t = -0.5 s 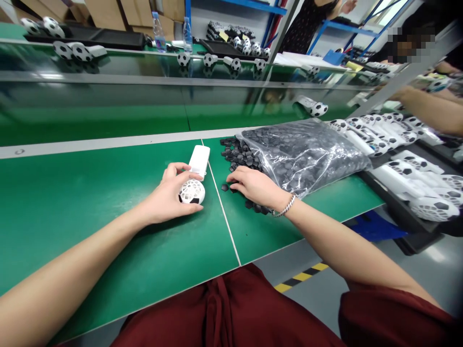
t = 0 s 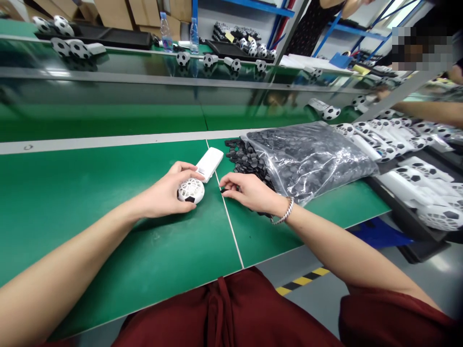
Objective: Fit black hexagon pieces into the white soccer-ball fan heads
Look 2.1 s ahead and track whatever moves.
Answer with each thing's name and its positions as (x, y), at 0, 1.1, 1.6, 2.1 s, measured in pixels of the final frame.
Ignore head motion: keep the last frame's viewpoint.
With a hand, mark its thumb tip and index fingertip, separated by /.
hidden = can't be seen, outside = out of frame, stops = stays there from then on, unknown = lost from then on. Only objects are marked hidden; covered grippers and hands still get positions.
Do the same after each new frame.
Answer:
white soccer-ball handheld fan: (200, 177) (201, 171) (175, 104) (244, 100)
black hexagon piece: (222, 190) (197, 190) hidden hidden
left hand: (194, 204)/(204, 180) (197, 196)/(202, 184) (183, 113)/(169, 100) (255, 156)/(260, 146)
right hand: (224, 194)/(222, 192) (196, 191)/(203, 189) (243, 169)/(243, 172) (265, 139)/(266, 137)

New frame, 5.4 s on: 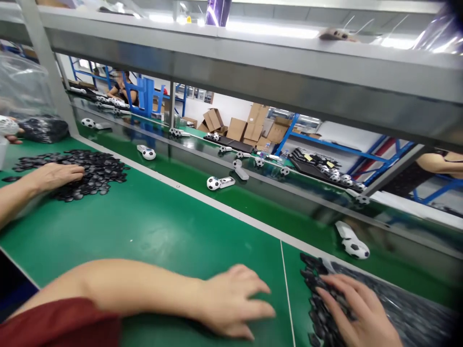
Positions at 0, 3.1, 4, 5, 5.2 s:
white soccer-ball handheld fan: hidden (201, 197) (260, 305) (277, 334) (278, 335)
left hand: (258, 334)/(270, 312) (217, 182)/(214, 184) (259, 328)/(267, 285) outside/(289, 312) outside/(289, 315)
right hand: (324, 292)/(323, 277) outside outside outside outside

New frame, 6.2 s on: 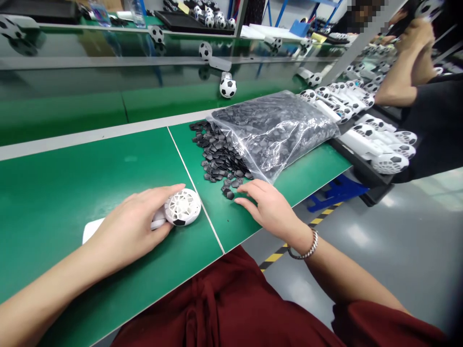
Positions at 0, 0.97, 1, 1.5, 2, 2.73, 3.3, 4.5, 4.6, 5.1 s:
white soccer-ball handheld fan: (165, 214) (164, 214) (164, 214) (159, 209) (159, 208) (161, 199) (170, 198) stops
black hexagon piece: (179, 223) (178, 225) (177, 225) (168, 226) hidden hidden hidden hidden hidden hidden
black hexagon piece: (230, 195) (224, 196) (220, 199) (191, 222) (188, 219) (184, 224) (166, 232) stops
black hexagon piece: hidden hidden hidden hidden hidden (223, 194) (200, 215) (187, 226) stops
left hand: (170, 219)/(184, 188) (163, 217)/(187, 189) (163, 217)/(187, 189) (187, 235)/(188, 192) (189, 222)/(189, 191) (189, 230)/(191, 194) (169, 234)/(191, 200) (188, 230)/(193, 207) (188, 230)/(194, 206) (184, 231)/(192, 204)
right hand: (237, 200)/(237, 194) (224, 203)/(222, 198) (223, 204)/(218, 200) (199, 226)/(196, 224) (190, 219)/(195, 216) (225, 197)/(221, 192) (202, 218)/(201, 217) (188, 227)/(193, 226) (188, 229)/(194, 224) (200, 199)/(205, 199)

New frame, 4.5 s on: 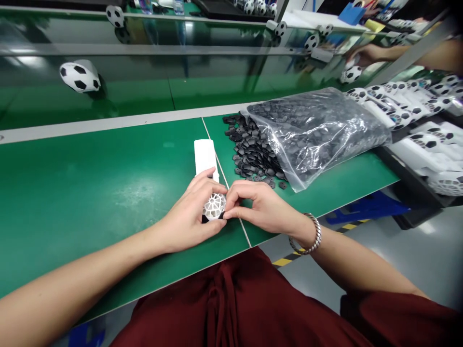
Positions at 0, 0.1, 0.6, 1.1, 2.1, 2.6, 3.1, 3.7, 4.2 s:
black hexagon piece: (205, 219) (203, 218) (203, 218) (195, 213) hidden hidden hidden hidden hidden
black hexagon piece: (222, 215) (221, 215) (220, 215) (213, 215) (202, 215) (198, 213) stops
black hexagon piece: hidden hidden hidden (255, 177) (220, 205) (219, 197) (214, 202) stops
left hand: (221, 218)/(228, 198) (221, 218)/(229, 197) (216, 219)/(227, 195) (215, 222)/(218, 189) (202, 220)/(220, 192) (207, 214)/(217, 190) (208, 212)/(217, 190) (210, 206)/(215, 191) (208, 206)/(215, 193)
right hand: (223, 217)/(228, 216) (223, 218)/(229, 214) (234, 191)/(238, 192) (257, 179)/(253, 176) (225, 207)/(221, 206) (233, 199)/(219, 200) (220, 201)/(213, 204) (216, 203)/(215, 203) (213, 203)/(218, 201)

